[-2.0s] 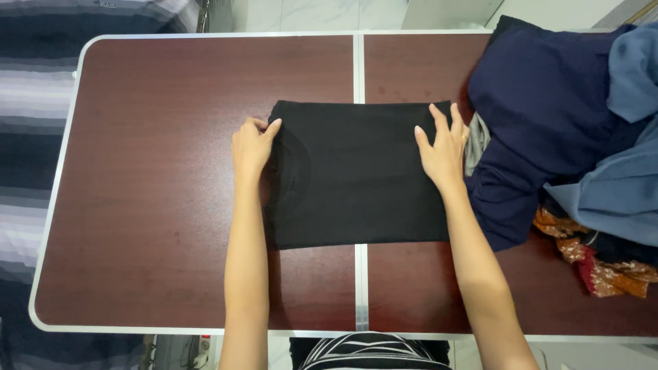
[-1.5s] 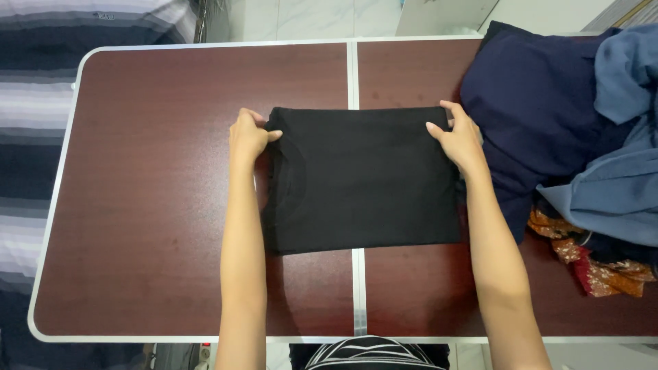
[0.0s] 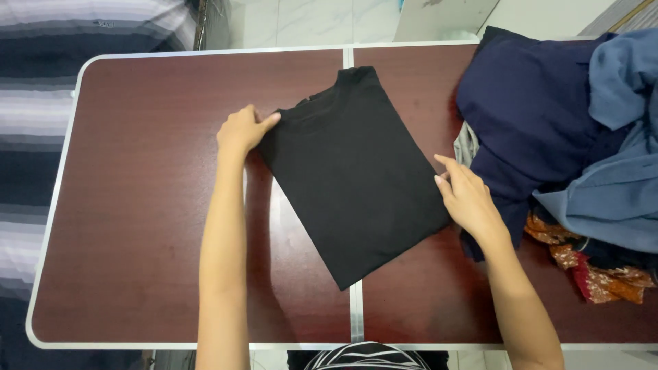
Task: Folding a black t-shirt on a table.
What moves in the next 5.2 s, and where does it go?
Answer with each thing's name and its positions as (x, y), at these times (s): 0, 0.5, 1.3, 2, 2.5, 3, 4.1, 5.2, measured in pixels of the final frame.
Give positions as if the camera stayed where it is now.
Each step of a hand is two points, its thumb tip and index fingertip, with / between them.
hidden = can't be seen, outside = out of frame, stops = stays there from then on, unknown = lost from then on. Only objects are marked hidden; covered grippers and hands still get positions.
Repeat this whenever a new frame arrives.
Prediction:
left hand: (277, 115)/(257, 121) (286, 101)/(273, 96) (416, 112)/(417, 87) (418, 87)/(416, 80) (421, 90)/(404, 78) (313, 78)/(301, 72) (281, 93)/(266, 89) (312, 196)/(305, 196)
right hand: (436, 180)/(439, 157) (423, 227)/(430, 199) (373, 234)/(367, 198) (372, 234)/(367, 198) (372, 234)/(367, 199) (372, 235)/(367, 200) (375, 231)/(372, 196) (410, 171)/(404, 163)

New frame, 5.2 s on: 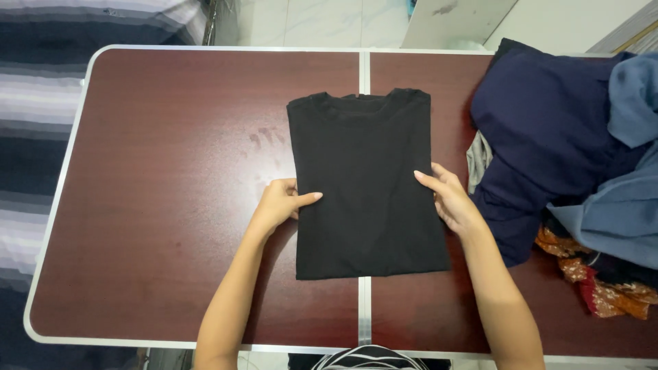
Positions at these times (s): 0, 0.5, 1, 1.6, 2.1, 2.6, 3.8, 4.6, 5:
folded black t-shirt: (365, 185) (361, 185) (356, 181) (313, 165) (264, 153) (242, 152) (178, 143) (160, 140) (161, 137)
left hand: (316, 197)/(308, 196) (313, 192)/(276, 132) (302, 184)/(291, 125) (259, 162)/(254, 106) (210, 151)/(207, 94) (185, 140)/(164, 105) (116, 132)/(107, 132) (104, 139)/(101, 127) (174, 109)/(157, 89)
right hand: (416, 174)/(410, 167) (405, 171)/(431, 119) (404, 175)/(414, 121) (362, 164)/(373, 106) (316, 149)/(325, 97) (299, 144)/(306, 113) (239, 134)/(239, 121) (222, 130)/(224, 120) (224, 130)/(225, 120)

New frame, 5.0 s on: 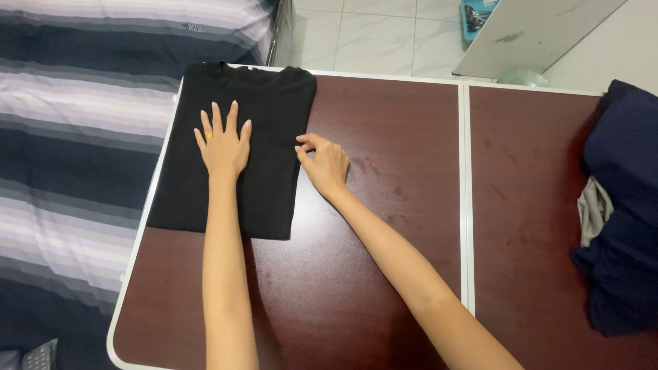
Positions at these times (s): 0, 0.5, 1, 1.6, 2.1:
right hand: (298, 148)/(299, 139) (298, 146)/(299, 137) (282, 153)/(287, 129) (271, 166)/(279, 131) (271, 165)/(281, 128)

